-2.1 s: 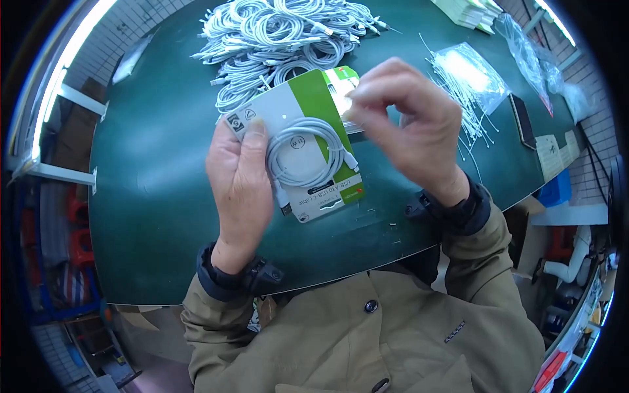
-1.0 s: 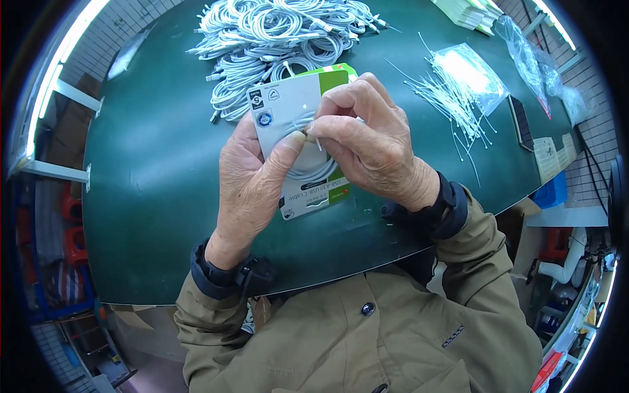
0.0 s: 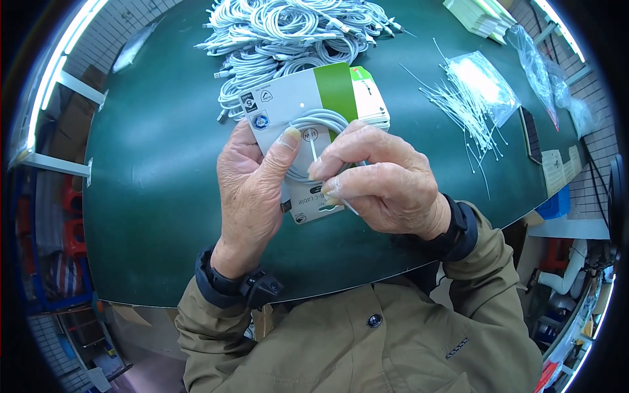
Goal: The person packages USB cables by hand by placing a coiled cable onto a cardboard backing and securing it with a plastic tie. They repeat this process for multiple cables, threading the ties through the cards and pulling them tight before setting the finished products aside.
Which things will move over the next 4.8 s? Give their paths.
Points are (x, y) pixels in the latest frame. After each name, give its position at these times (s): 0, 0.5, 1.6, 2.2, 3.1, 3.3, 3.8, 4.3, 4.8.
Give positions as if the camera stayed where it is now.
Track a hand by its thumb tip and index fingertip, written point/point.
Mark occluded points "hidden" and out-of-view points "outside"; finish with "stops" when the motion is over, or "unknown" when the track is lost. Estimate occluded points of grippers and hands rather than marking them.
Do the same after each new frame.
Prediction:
green and white backing card: (308, 142) (314, 145) (325, 154) stops
coiled white USB cable: (314, 143) (319, 141) (327, 164) stops
white plastic tie: (322, 174) (311, 194) (361, 142) (330, 143) (352, 134) (350, 134) (336, 128) (339, 114) (331, 137)
left hand: (292, 130)/(290, 106) (298, 136)/(296, 112) (314, 150)/(308, 116) (311, 151)/(308, 120) (318, 158)/(315, 134) (315, 156)/(314, 137) (312, 152)/(311, 137) (314, 149)/(312, 132) (316, 151)/(316, 130)
right hand: (328, 190)/(334, 189) (329, 177)/(319, 174) (344, 158)/(362, 150) (333, 162)/(337, 154) (346, 165)/(348, 155) (344, 165)/(344, 154) (335, 157)/(333, 144) (345, 130)/(333, 112) (346, 152)/(334, 137)

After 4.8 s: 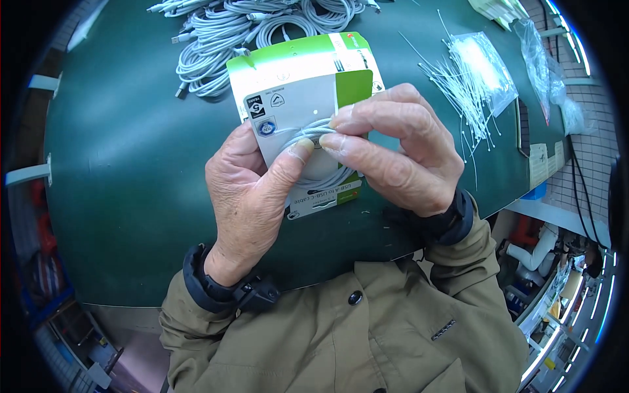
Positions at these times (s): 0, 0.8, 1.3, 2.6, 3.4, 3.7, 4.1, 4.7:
green and white backing card: (313, 148) (317, 154) (317, 155) (311, 161) (331, 166) (338, 174) (337, 175) (325, 162)
coiled white USB cable: (317, 156) (322, 163) (322, 162) (318, 171) (337, 186) (340, 189) (340, 189) (333, 174)
white plastic tie: (325, 132) (326, 128) (327, 126) (332, 149) (334, 174) (343, 178) (333, 159) (314, 133)
left hand: (304, 145)/(303, 115) (311, 150)/(300, 114) (313, 148)/(306, 117) (317, 152)/(304, 119) (324, 179)/(308, 122) (332, 182)/(316, 129) (335, 176)/(317, 126) (324, 141)/(304, 104)
right hand: (340, 147)/(333, 138) (343, 145)/(352, 135) (345, 139)/(351, 129) (340, 132)/(330, 124) (341, 133)/(329, 135) (350, 139)/(339, 142) (328, 117)/(345, 113) (364, 71)/(366, 54)

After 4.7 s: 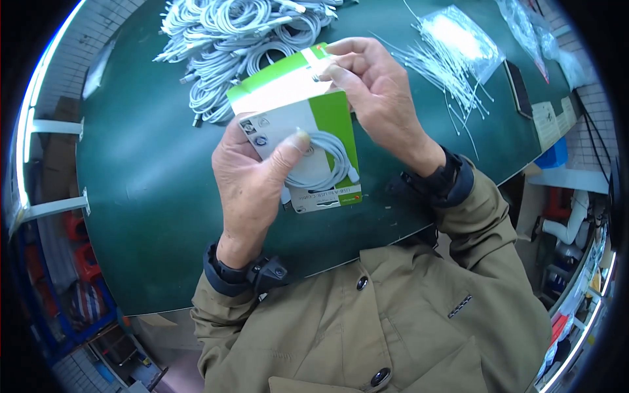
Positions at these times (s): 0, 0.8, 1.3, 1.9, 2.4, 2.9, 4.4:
green and white backing card: (309, 153) (326, 86) (326, 92) (325, 88) (320, 103) (318, 100) (329, 126)
coiled white USB cable: (316, 161) (324, 81) (327, 83) (325, 80) (322, 103) (320, 98) (333, 128)
white plastic tie: (301, 134) (316, 52) (321, 62) (317, 57) (314, 74) (314, 71) (325, 103)
left hand: (302, 137)/(285, 113) (329, 128)/(331, 106) (335, 123)/(334, 108) (331, 115)/(325, 104) (303, 103)/(259, 69) (301, 101)/(258, 65) (315, 139)/(307, 123)
right hand: (327, 75)/(328, 60) (339, 76)/(328, 66) (337, 81)/(333, 78) (340, 76)/(333, 70) (328, 91)/(336, 71) (331, 85)/(339, 59) (320, 117)/(315, 97)

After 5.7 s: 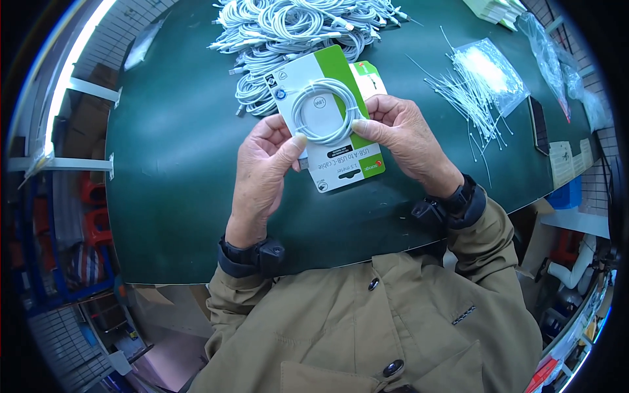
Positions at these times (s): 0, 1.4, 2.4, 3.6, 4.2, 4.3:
green and white backing card: (325, 118) (327, 128) (149, 119) stops
coiled white USB cable: (324, 112) (324, 125) (145, 120) stops
coiled white USB cable: hidden hidden hidden (317, 21) (358, 79) (360, 74)
left hand: (302, 130)/(298, 116) (304, 144)/(300, 128) (229, 84)/(223, 76) (303, 15)/(321, 19) (355, 121)/(378, 100) (356, 122)/(378, 104)
right hand: (353, 127)/(349, 120) (352, 139)/(352, 131) (337, 151)/(335, 149) (343, 157)/(339, 158) (393, 85)/(353, 85) (400, 79)/(359, 78)

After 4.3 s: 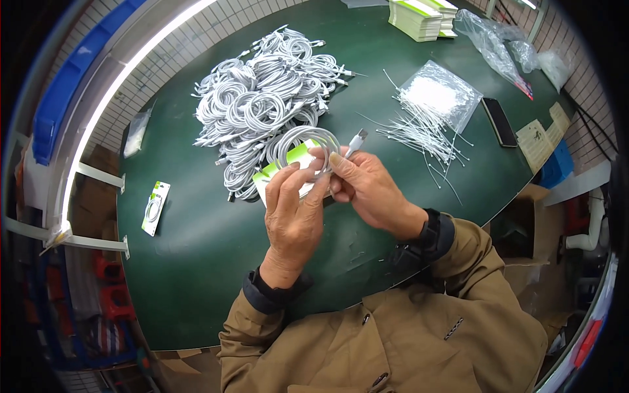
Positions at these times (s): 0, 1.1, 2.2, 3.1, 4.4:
coiled white USB cable: (308, 153) (302, 207) (303, 229) (301, 208) hidden
left hand: (315, 193)/(325, 175) (282, 198)/(294, 182) (302, 217)/(304, 215) (289, 214)/(253, 179) (435, 228)/(447, 227)
right hand: (338, 148)/(310, 156) (319, 177)/(308, 202) (312, 223)/(325, 237) (313, 208)/(321, 225) (473, 228)/(499, 197)

